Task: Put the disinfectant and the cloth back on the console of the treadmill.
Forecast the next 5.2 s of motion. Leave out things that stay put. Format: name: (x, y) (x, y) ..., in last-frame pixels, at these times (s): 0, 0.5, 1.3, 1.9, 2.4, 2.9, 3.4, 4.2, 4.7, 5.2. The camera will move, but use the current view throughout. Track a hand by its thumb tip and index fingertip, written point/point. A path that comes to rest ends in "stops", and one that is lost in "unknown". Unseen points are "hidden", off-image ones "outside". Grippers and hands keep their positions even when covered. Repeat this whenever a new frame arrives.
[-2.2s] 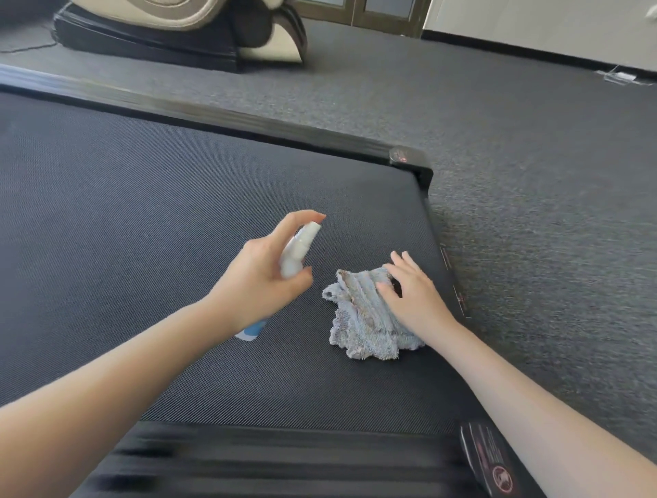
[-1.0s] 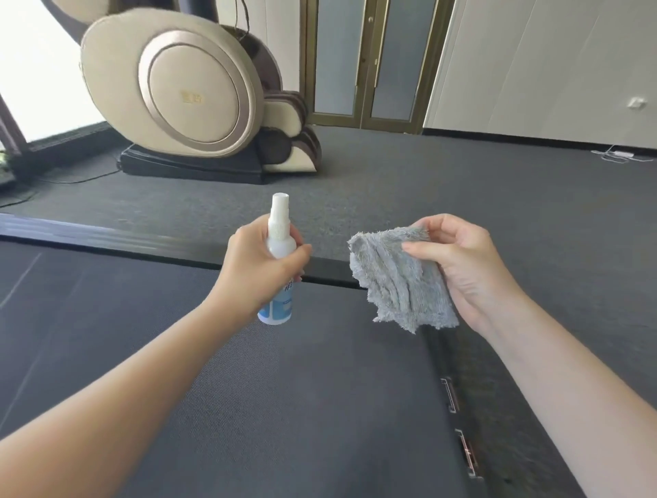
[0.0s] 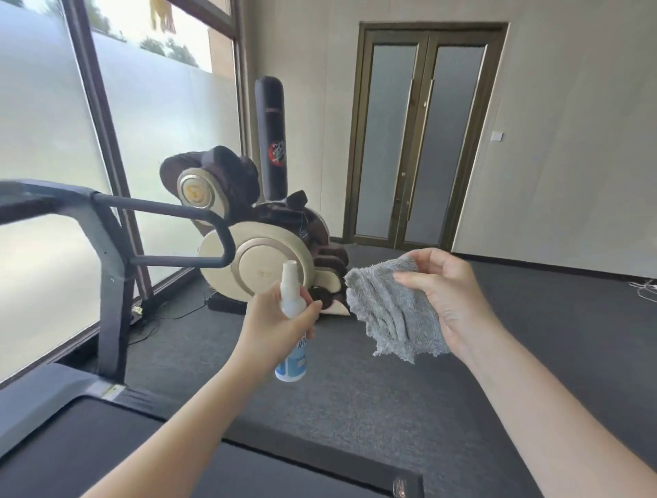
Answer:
white spray bottle with blue label: (291, 327) outside outside outside outside outside outside outside outside outside
gray cloth: (395, 309) (151, 218) outside outside outside outside outside outside outside outside
left hand: (316, 302)/(306, 307) outside outside outside outside outside outside outside outside outside
right hand: (391, 277)/(398, 262) (134, 170)/(137, 142) outside outside outside outside outside outside outside outside

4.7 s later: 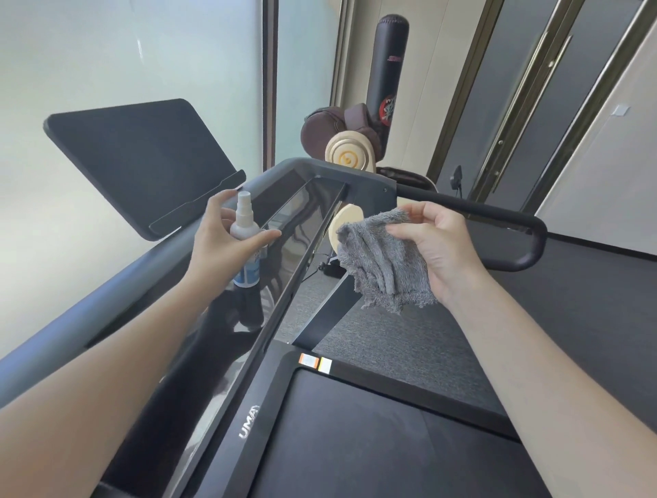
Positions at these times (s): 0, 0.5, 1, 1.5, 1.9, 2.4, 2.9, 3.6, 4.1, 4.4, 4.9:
gray cloth: (386, 261) (410, 249) (429, 267) (406, 266) (394, 266) (400, 265) (413, 263) (422, 317) (417, 309) (415, 316) (417, 321)
left hand: (278, 231)/(240, 192) (367, 216)/(342, 198) (399, 224)/(406, 237) (396, 226)/(407, 238) (384, 224)/(394, 238) (394, 228)/(393, 235) (402, 258)/(388, 208) (440, 263)/(441, 249) (431, 253)/(428, 252) (430, 255)/(425, 255) (427, 272)/(430, 262)
right hand: (383, 232)/(390, 215) (412, 217)/(423, 197) (465, 242)/(474, 230) (430, 272)/(439, 270) (416, 278)/(416, 277) (414, 276)/(421, 273) (442, 261)/(439, 254) (441, 260)/(441, 253) (448, 249)/(446, 243) (436, 253)/(434, 248) (443, 268)/(445, 255)

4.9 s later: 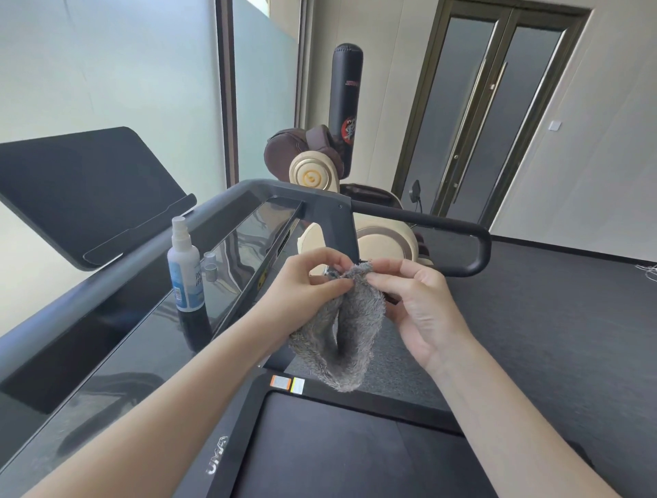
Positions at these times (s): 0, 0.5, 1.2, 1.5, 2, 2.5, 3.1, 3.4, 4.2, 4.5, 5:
gray cloth: (344, 331) (342, 332) (336, 343) (339, 343) (395, 304) (419, 293) (417, 305) (394, 327) (369, 322) (367, 328) (408, 315)
left hand: (352, 283)/(354, 274) (360, 277)/(346, 282) (357, 276)/(353, 283) (355, 286)/(359, 284) (326, 312)/(330, 297) (340, 333)/(333, 320) (334, 311)/(340, 313) (340, 293)/(346, 292) (365, 302)/(369, 276) (365, 302)/(366, 281) (355, 309)/(369, 296)
right hand: (365, 279)/(365, 267) (363, 279)/(363, 268) (362, 284)/(357, 274) (361, 282)/(367, 275) (452, 248)/(455, 242) (494, 245)/(496, 235) (479, 251)/(480, 241) (437, 271)/(432, 264) (384, 286)/(385, 285) (372, 294)/(370, 291) (426, 273)/(430, 275)

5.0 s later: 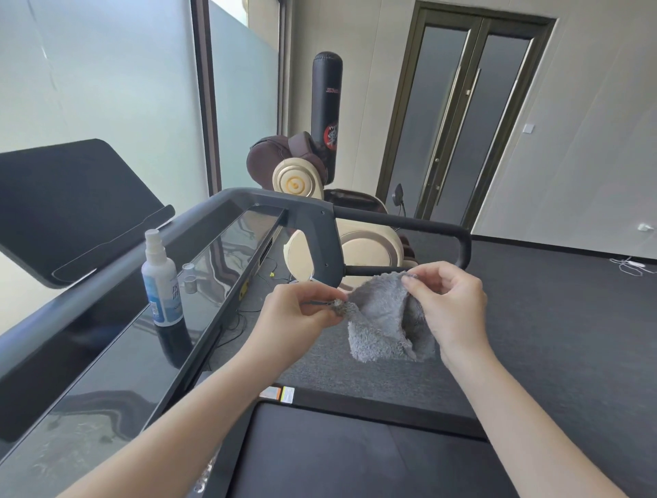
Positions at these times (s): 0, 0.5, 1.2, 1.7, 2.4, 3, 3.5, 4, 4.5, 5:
gray cloth: (386, 319) (344, 363) (349, 347) (350, 346) (323, 340) (312, 321) (348, 293) (358, 284) (351, 286) (328, 285)
left hand: (334, 316)/(347, 301) (358, 317)/(354, 314) (355, 304)/(354, 297) (361, 310)/(357, 303) (337, 283)/(334, 280) (317, 261)/(313, 260) (300, 257)/(307, 269) (324, 260)/(339, 262) (309, 241)/(308, 246) (290, 246)/(295, 259)
right hand: (403, 277)/(406, 278) (355, 308)/(356, 305) (362, 299)/(372, 287) (359, 296)/(363, 293) (360, 341)/(364, 316) (356, 319)/(367, 323) (379, 242)/(375, 229) (387, 235)/(380, 220) (388, 250)/(395, 244) (364, 269)/(363, 255)

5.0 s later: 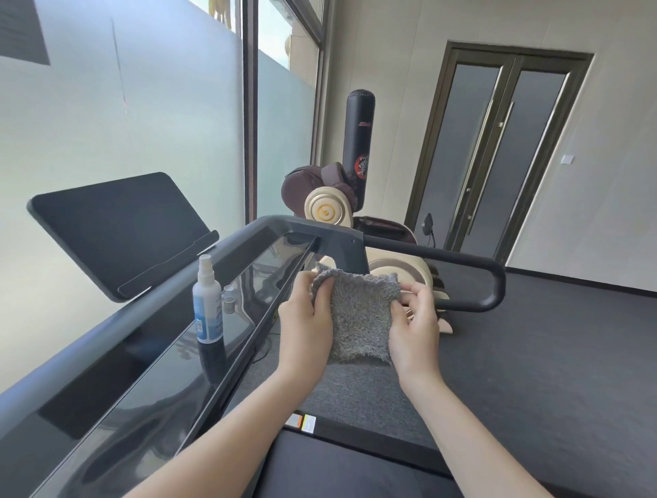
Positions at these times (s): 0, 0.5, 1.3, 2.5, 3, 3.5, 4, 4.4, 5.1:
gray cloth: (360, 314) (312, 304) (277, 280) (264, 277) stops
left hand: (327, 275)/(330, 288) (268, 286)/(271, 294) (275, 288)/(246, 284) (269, 289)/(237, 277) (269, 301)/(249, 287) (271, 297)/(273, 279) (269, 297)/(278, 294) (273, 298)/(281, 297) (282, 294)/(276, 281)
right hand: (395, 301)/(395, 287) (336, 268)/(339, 259) (285, 261)/(275, 255) (271, 261)/(268, 257) (275, 291)/(271, 288) (305, 268)/(294, 264) (295, 271)/(297, 272) (295, 262)/(298, 266) (277, 270)/(276, 255)

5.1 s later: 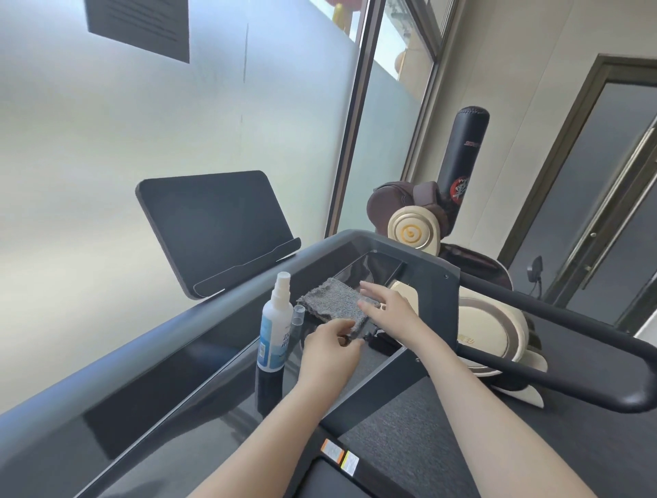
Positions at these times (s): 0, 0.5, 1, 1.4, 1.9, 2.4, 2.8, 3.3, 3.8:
white spray bottle with blue label: (275, 328) (275, 328) (275, 327) (280, 325) (281, 327) (279, 327) (297, 295) (305, 294) (306, 292)
small clear bottle cap: (298, 315) (306, 284) (318, 245) (289, 271) (284, 282) (281, 285) (304, 257) (313, 260) (315, 260)
left hand: (360, 335)/(355, 316) (251, 359)/(252, 346) (280, 322)/(266, 296) (299, 335)/(288, 322) (298, 335)/(286, 326) (297, 336)/(288, 323) (315, 304)/(306, 291) (323, 304)/(312, 293) (309, 328)/(284, 283)
right hand: (357, 300)/(358, 280) (297, 313)/(287, 302) (320, 239)/(314, 229) (289, 267)/(279, 261) (282, 277)/(278, 271) (284, 283)/(274, 270) (343, 289)/(334, 258) (404, 365)/(388, 346) (396, 379)/(387, 350)

